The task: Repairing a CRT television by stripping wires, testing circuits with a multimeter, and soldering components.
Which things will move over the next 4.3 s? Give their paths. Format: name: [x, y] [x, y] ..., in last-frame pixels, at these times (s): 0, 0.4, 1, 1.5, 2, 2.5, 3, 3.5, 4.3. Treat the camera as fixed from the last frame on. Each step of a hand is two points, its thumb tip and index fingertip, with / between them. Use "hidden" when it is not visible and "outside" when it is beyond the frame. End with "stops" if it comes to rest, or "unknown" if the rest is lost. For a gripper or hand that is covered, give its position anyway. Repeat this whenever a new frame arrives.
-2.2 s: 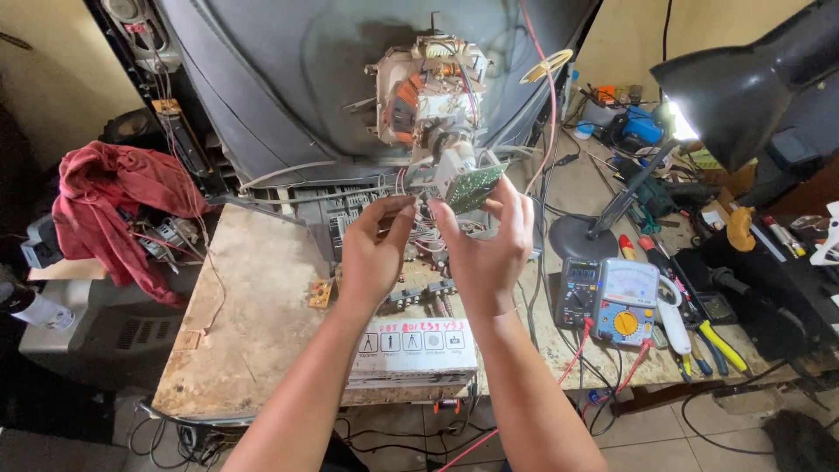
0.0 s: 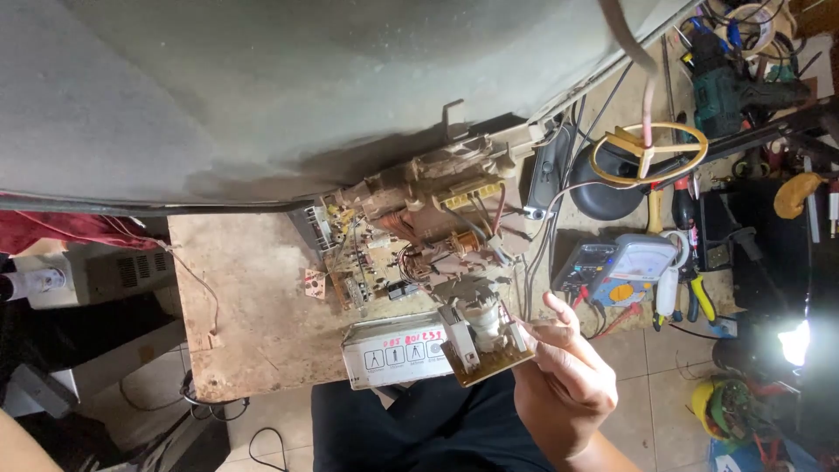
white cardboard box with red writing: [396, 351] [396, 351] [396, 351] [396, 351] [405, 368] [350, 388] [350, 403] [345, 428] [234, 364]
right hand: [504, 338]/[515, 339] [556, 342]/[572, 323] [508, 432]/[507, 410] [612, 377]/[638, 356] [573, 321]/[598, 308] [482, 357]/[485, 327] [450, 454]/[440, 438] [459, 427]/[454, 404] [464, 416]/[472, 386]

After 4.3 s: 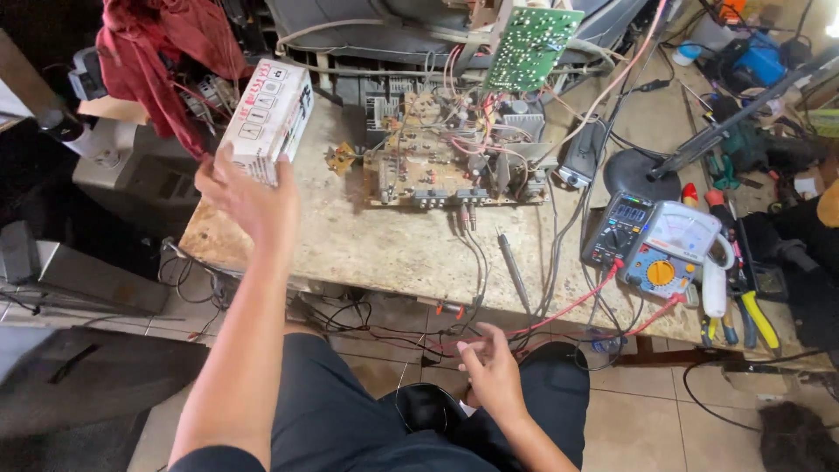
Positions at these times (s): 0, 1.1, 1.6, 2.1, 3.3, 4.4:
white cardboard box with red writing: [266, 118] [280, 139] stops
black two-pin power plug: hidden hidden hidden hidden [140, 236] [262, 299]
left hand: [287, 166]/[240, 147] [410, 303]/[410, 301] [368, 363]/[369, 362] [418, 333]/[413, 308] [157, 245]/[126, 242] [259, 308]/[249, 304]
right hand: [460, 346]/[474, 329] [524, 331]/[533, 320] [543, 337]/[549, 310] [517, 394]/[527, 362] [552, 380]/[564, 372] [561, 402]/[558, 407]

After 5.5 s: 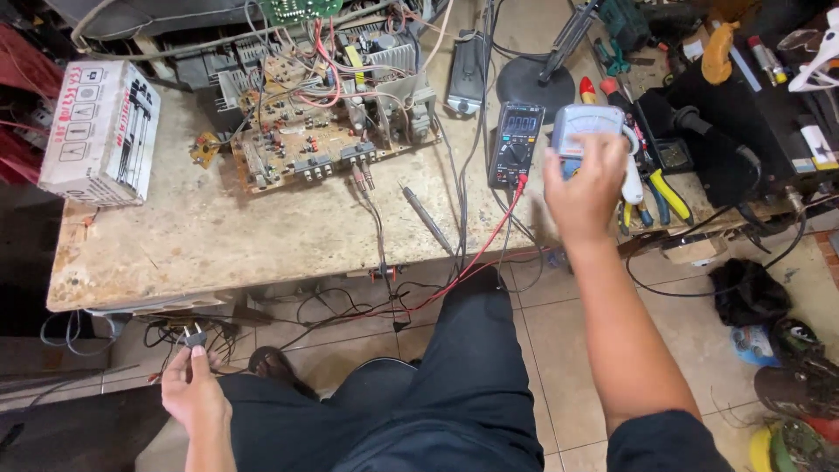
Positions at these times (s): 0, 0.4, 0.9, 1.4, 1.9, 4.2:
black two-pin power plug: [195, 340] [204, 337] [220, 334] [231, 337] [266, 373] [367, 359]
black multimeter probe: [427, 219] [418, 249] [687, 356] hidden hidden hidden
blue analog multimeter with yellow dial: [586, 140] [587, 159] stops
left hand: [195, 351]/[187, 351] [206, 350]/[196, 347] [220, 346]/[213, 343] [230, 348]/[222, 344] [284, 368]/[278, 359] [381, 367]/[377, 353]
right hand: [543, 156]/[564, 146] [432, 268]/[441, 271] [697, 371]/[699, 366] [513, 256]/[528, 238] [468, 276]/[486, 282] [735, 287]/[700, 255]

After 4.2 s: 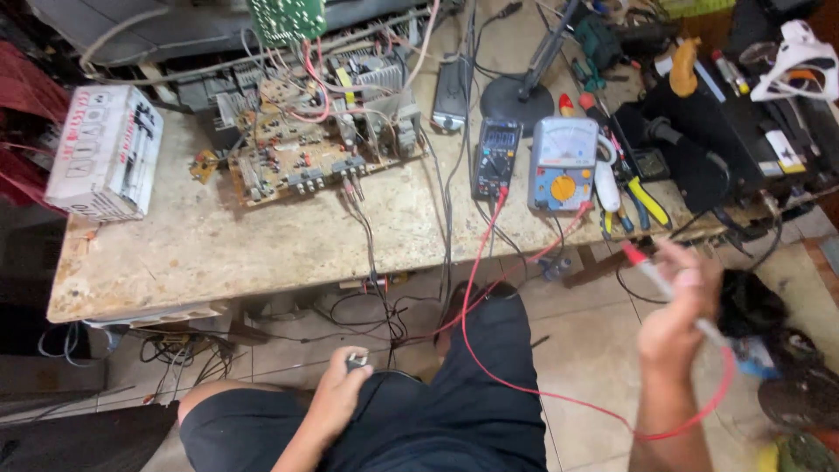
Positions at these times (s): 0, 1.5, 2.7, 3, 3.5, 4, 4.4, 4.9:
black two-pin power plug: [355, 362] [159, 334] [165, 326] [167, 325] hidden hidden hidden hidden
red-tipped multimeter probe: [669, 288] [504, 132] [453, 217] [406, 206] [388, 122] [369, 102] [367, 99] [367, 95]
left hand: [369, 369]/[366, 356] [159, 336]/[154, 335] [165, 329]/[162, 332] [165, 329]/[163, 329] [181, 275]/[141, 273] [212, 248]/[195, 235] [211, 249]/[201, 238] [211, 249]/[202, 238]
right hand: [700, 277]/[669, 250] [479, 156]/[491, 126] [445, 216]/[449, 204] [404, 222]/[404, 203] [394, 133]/[390, 119] [369, 107]/[365, 91] stops

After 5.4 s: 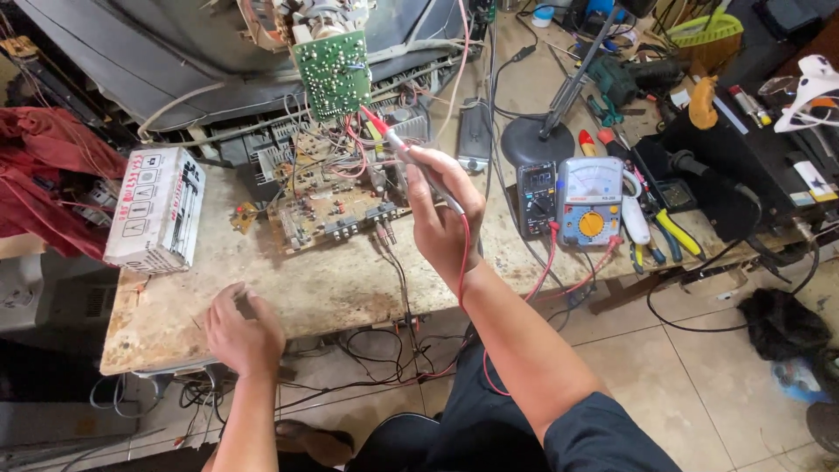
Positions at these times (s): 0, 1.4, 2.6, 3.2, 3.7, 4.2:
red-tipped multimeter probe: [410, 159] [411, 161] [385, 139] [385, 136] [409, 148] [415, 139]
right hand: [411, 168]/[408, 151] [412, 170]/[410, 153] [388, 150]/[382, 131] [385, 151]/[381, 133] [407, 157]/[403, 140] [413, 148]/[410, 130]

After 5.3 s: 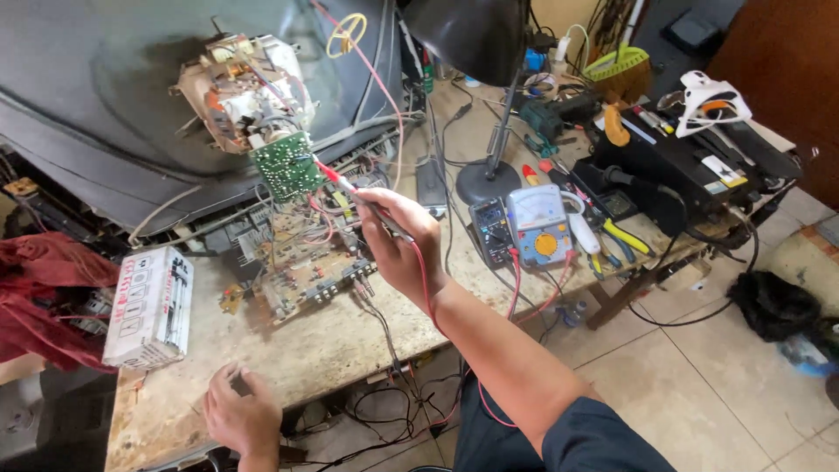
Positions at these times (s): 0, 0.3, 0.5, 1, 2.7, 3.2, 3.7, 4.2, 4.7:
red-tipped multimeter probe: [362, 201] [365, 200] [362, 201] [428, 241] hidden hidden hidden [369, 364] [287, 452]
right hand: [364, 210]/[358, 195] [367, 211]/[361, 194] [365, 212]/[360, 196] [426, 249]/[421, 233] unknown

